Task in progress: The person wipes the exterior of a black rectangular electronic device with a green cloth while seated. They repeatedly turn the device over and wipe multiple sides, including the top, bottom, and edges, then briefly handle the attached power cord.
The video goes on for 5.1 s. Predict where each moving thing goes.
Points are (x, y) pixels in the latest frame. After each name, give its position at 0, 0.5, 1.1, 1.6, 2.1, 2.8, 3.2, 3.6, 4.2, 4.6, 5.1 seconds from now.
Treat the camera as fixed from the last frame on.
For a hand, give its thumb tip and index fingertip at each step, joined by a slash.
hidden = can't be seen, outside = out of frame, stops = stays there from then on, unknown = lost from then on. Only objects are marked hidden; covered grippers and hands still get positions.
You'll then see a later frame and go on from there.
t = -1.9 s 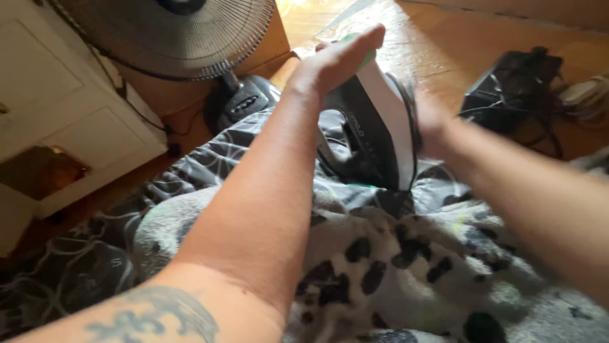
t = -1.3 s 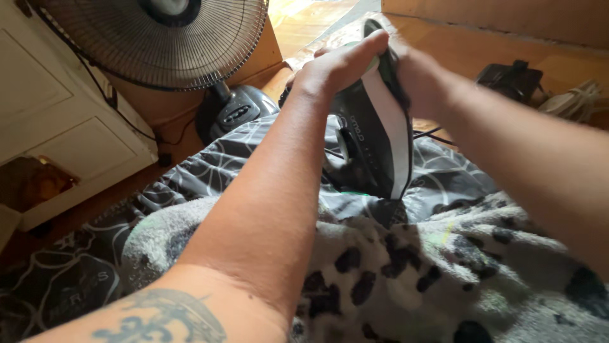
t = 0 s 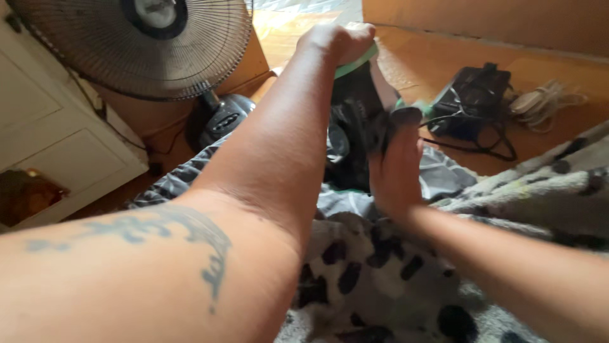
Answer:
black and green clothes iron: (362, 119) (312, 99) (295, 152) (291, 169) (265, 167) (322, 158) (330, 139) (309, 122) (310, 104) (318, 77) (312, 63)
green and gray cloth: (403, 116) (366, 108) (368, 151) (346, 168) (286, 147) (396, 171) (415, 145) (397, 166) (330, 60) (447, 90) (450, 110)
left hand: (374, 28)/(366, 30) (347, 101)/(312, 95) (290, 129)/(271, 129) (247, 142)/(251, 139) (227, 129)/(222, 142) (289, 202)/(284, 123) (305, 179)/(300, 140) (312, 128)/(284, 126) (305, 129)/(290, 119) (312, 97)/(296, 94) (327, 88)/(311, 56)
right hand: (375, 136)/(405, 100) (369, 125)/(361, 117) (365, 155)/(360, 140) (340, 161)/(336, 139) (299, 158)/(291, 136) (395, 147)/(394, 144) (411, 125)/(404, 130) (391, 139)/(382, 144) (326, 32)/(322, 54) (441, 67)/(446, 71) (435, 91)/(440, 94)

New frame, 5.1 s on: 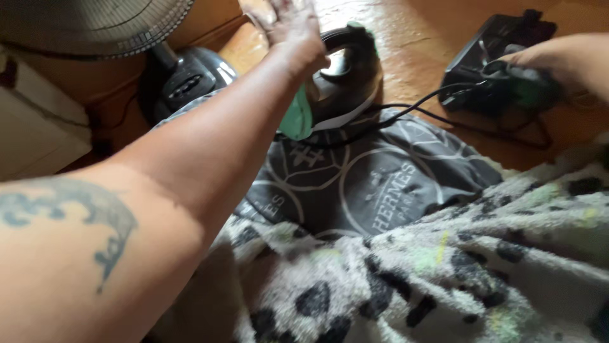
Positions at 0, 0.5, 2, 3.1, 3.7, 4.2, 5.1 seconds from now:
black and green clothes iron: (335, 84) (316, 228) stops
green and gray cloth: (521, 88) (411, 139) (381, 225) (465, 111) (332, 197) (358, 165) (468, 152)
black rectangular electronic device with cord: (495, 59) (375, 82) (387, 217) (452, 191) (448, 195) (427, 196) (409, 188)
left hand: (342, 55)/(319, 3) (382, 72)/(327, 47) (374, 271)/(339, 155) (384, 260)/(419, 181) (400, 260)/(371, 180) (376, 248)/(337, 181) (386, 252)/(387, 175)
right hand: (504, 57)/(508, 61) (394, 138)/(403, 120) (400, 227)/(386, 192) (475, 126)/(466, 114) (351, 208)/(359, 180) (369, 187)/(370, 152) (450, 170)/(451, 124)

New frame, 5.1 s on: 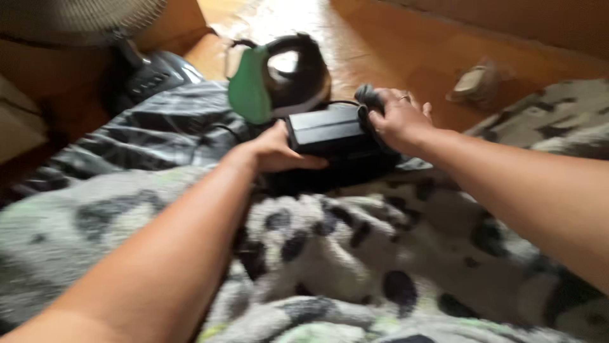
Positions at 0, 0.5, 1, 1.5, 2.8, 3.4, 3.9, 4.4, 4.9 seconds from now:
green and gray cloth: (369, 101) (370, 102) (329, 95) (307, 109) (326, 112) (397, 110) (310, 128) (351, 134) (369, 118)
black rectangular electronic device with cord: (341, 141) (330, 142) (301, 142) (335, 144) (339, 150) (343, 138) (370, 142) (360, 149) (340, 155)
left hand: (321, 164)/(322, 121) (314, 167)/(300, 125) (285, 171)/(276, 127) (307, 172)/(308, 140) (323, 169)/(322, 140) (287, 112)/(301, 133) (302, 119)/(312, 132) (291, 106)/(307, 125) (276, 114)/(291, 128)
right hand: (359, 111)/(360, 86) (360, 111)/(360, 91) (328, 112)/(329, 95) (314, 122)/(308, 102) (339, 123)/(338, 110) (391, 98)/(381, 111) (324, 153)/(321, 127) (350, 136)/(359, 115) (362, 133)/(362, 110)

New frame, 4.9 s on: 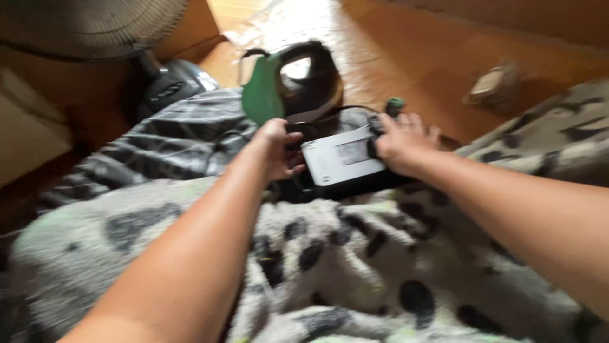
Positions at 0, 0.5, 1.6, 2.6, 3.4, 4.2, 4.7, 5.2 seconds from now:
green and gray cloth: (383, 124) (373, 120) (405, 126) (305, 116) (391, 110) (320, 119) (318, 131) (342, 110)
black rectangular electronic device with cord: (352, 162) (335, 158) (360, 153) (366, 145) (366, 155) (394, 133) (397, 134) (423, 121)
left hand: (286, 120)/(302, 134) (252, 110)/(274, 128) (288, 118)/(296, 133) (278, 104)/(285, 110) (335, 142)/(316, 149) (345, 162)/(324, 99) (338, 172)/(314, 100) (363, 157)/(332, 79)
right hand: (376, 139)/(375, 115) (357, 128)/(360, 105) (403, 128)/(401, 120) (315, 151)/(307, 138) (396, 116)/(408, 100) (329, 130)/(330, 116) (322, 140)/(324, 116) (341, 129)/(346, 111)

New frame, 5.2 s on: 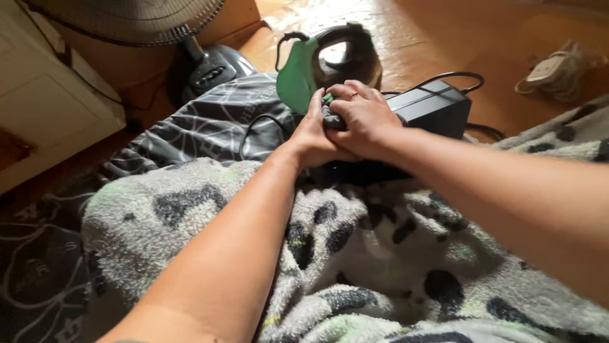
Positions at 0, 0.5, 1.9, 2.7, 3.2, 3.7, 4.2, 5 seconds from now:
green and gray cloth: (331, 112) (318, 120) (383, 99) (365, 139) (350, 114) (346, 120) (367, 120) (370, 109)
black rectangular electronic device with cord: (409, 122) (398, 124) (353, 141) (377, 165) (367, 152) (354, 159) (359, 151) (366, 144)
left hand: (352, 158)/(321, 82) (340, 156)/(309, 93) (315, 157)/(284, 95) (333, 133)/(336, 142) (319, 123)/(307, 115) (292, 127)/(300, 134) (306, 120)/(311, 124) (318, 116)/(309, 115)
right hand: (331, 131)/(335, 113) (326, 132)/(320, 109) (368, 96)/(368, 93) (352, 128)/(362, 123) (349, 126)/(360, 128) (352, 131)/(359, 134) (372, 128)/(381, 130) (379, 142)/(368, 110)

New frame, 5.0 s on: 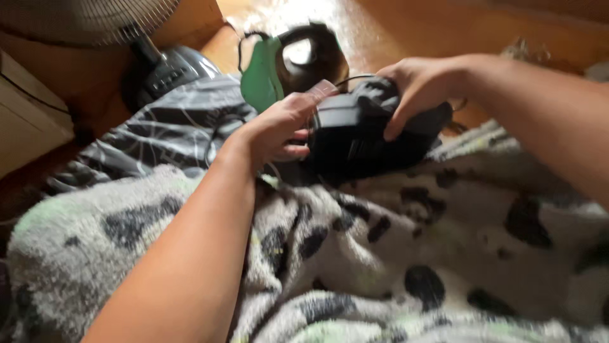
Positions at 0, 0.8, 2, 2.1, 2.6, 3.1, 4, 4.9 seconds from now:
green and gray cloth: (377, 95) (406, 98) (407, 105) (403, 97) (373, 86) (403, 127) (299, 82) (294, 95)
black rectangular electronic device with cord: (373, 133) (357, 128) (341, 125) (347, 122) (333, 129) (339, 114) (329, 122) (368, 114)
left hand: (321, 105)/(311, 104) (325, 148)/(295, 100) (280, 93)/(293, 114) (280, 106)/(294, 126) (277, 97)/(291, 121) (277, 96)/(285, 107) (262, 100)/(272, 103) (281, 103)/(289, 111)
right hand: (387, 131)/(374, 97) (380, 78)/(381, 85) (404, 85)/(401, 85) (404, 86)/(402, 83) (368, 82)/(373, 71) (382, 72)/(378, 73) (308, 104)/(306, 94) (307, 109)/(309, 96)

